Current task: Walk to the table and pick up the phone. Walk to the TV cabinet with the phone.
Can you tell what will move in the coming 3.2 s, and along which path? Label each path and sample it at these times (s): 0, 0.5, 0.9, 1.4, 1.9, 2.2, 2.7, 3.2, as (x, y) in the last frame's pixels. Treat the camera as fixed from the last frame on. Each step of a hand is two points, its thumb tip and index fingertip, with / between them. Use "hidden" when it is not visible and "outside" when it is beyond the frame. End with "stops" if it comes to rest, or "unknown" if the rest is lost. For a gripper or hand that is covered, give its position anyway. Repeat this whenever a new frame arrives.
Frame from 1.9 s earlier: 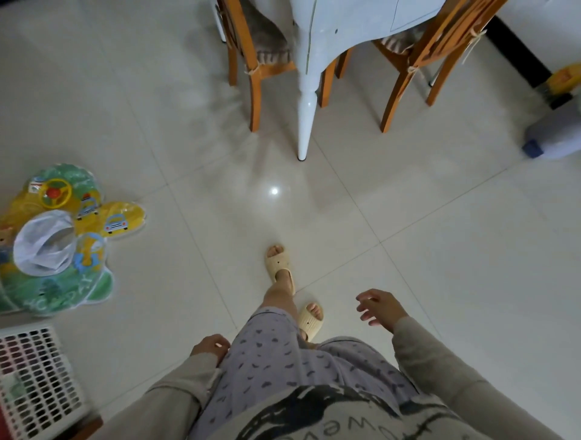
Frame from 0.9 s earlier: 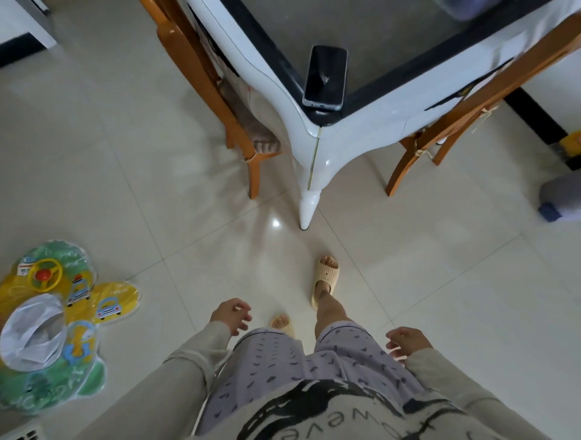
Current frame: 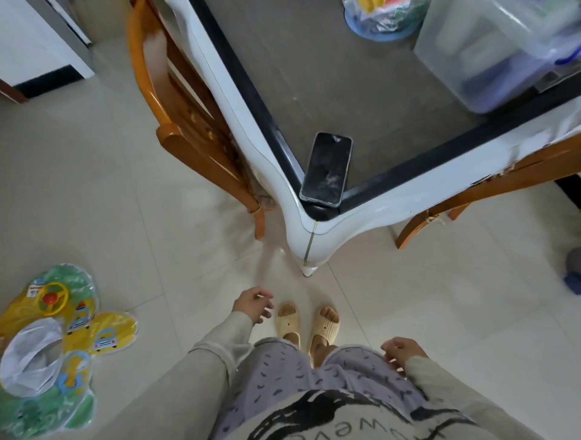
black smartphone: (327, 169) (330, 167) (328, 170) (291, 255) (253, 315) (266, 305) (320, 328) (407, 420)
left hand: (264, 301)/(271, 300) (336, 172)/(311, 164) (341, 179)/(313, 164) (295, 268)/(286, 249) (256, 328)/(248, 317) (260, 316)/(264, 300) (315, 338)/(324, 328) (407, 436)/(421, 431)
right hand: (385, 348)/(382, 353) (398, 340)/(396, 342) (410, 344)/(407, 346) (394, 333)/(392, 336) (398, 324)/(393, 326) (408, 379)/(401, 375) outside outside

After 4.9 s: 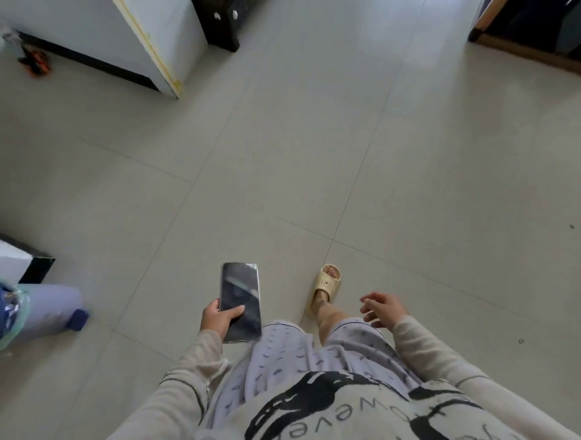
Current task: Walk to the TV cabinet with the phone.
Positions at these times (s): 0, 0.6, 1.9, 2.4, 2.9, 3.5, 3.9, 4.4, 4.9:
black smartphone: (241, 300) (257, 195) (289, 12) outside outside outside outside outside outside
left hand: (243, 308)/(238, 301) (260, 200)/(254, 197) (292, 19)/(290, 10) outside outside outside outside outside outside
right hand: (366, 304)/(358, 304) (376, 181)/(368, 185) outside outside outside outside outside outside outside

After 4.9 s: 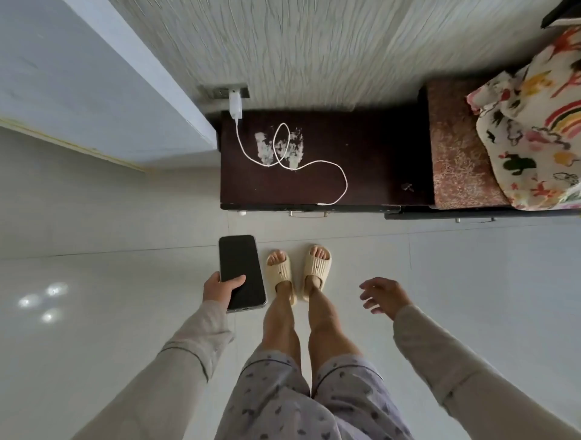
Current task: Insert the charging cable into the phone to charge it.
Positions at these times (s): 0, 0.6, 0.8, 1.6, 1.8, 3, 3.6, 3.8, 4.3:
black smartphone: (242, 271) (274, 219) (269, 216) (272, 184) (272, 185) (273, 166) (282, 165) (286, 168) (285, 170)
white charging cable: (289, 167) (288, 169) (287, 169) (276, 149) (275, 153) (288, 139) (306, 174) (305, 168) (302, 171)
left hand: (244, 278)/(240, 276) (277, 222)/(275, 221) (272, 218)/(270, 219) (276, 185)/(277, 188) (278, 190)/(278, 192) (278, 168)/(275, 168) (285, 169)/(282, 165) (290, 173)/(286, 167) (287, 177)/(283, 175)
right hand: (368, 290)/(360, 289) (328, 206)/(325, 203) (324, 204)/(323, 200) (296, 205)/(294, 208) (293, 204)/(289, 212) (290, 185)/(292, 195) (323, 188)/(319, 188) (326, 187)/(319, 185) (319, 200)/(315, 198)

